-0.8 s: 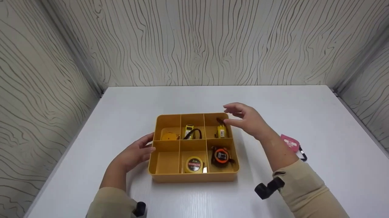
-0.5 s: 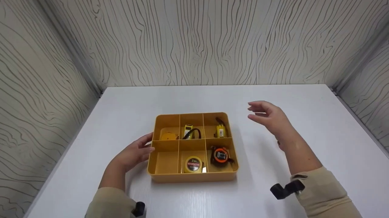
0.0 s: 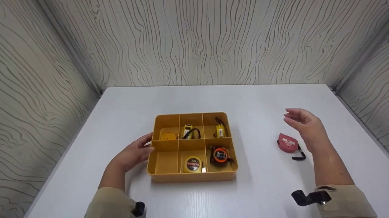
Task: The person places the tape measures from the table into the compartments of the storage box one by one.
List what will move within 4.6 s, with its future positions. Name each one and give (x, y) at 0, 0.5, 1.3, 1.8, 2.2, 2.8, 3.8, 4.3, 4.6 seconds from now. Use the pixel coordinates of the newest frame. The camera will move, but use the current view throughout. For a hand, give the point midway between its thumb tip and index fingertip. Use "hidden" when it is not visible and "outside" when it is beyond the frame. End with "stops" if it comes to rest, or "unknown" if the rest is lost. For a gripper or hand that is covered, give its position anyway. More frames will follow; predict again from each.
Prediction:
pink tape measure: (288, 143) (288, 143) (288, 143) (288, 143) (286, 144) (286, 143) (288, 142) (289, 131) (288, 131)
right hand: (289, 120) (306, 132) (301, 145) (294, 145) (292, 147) (292, 148) (293, 147) (294, 136) (294, 135)

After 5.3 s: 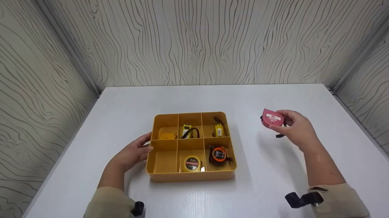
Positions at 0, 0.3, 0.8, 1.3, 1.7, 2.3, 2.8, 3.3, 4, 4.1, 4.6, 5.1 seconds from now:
pink tape measure: (272, 119) (260, 115) (232, 113) (204, 115) (182, 126) (154, 142) (158, 146) (162, 152) (162, 156) (163, 157) (162, 164) (163, 164)
right hand: (277, 124) (265, 121) (236, 119) (208, 122) (187, 132) (160, 147) (163, 151) (165, 158) (167, 162) (168, 161) stops

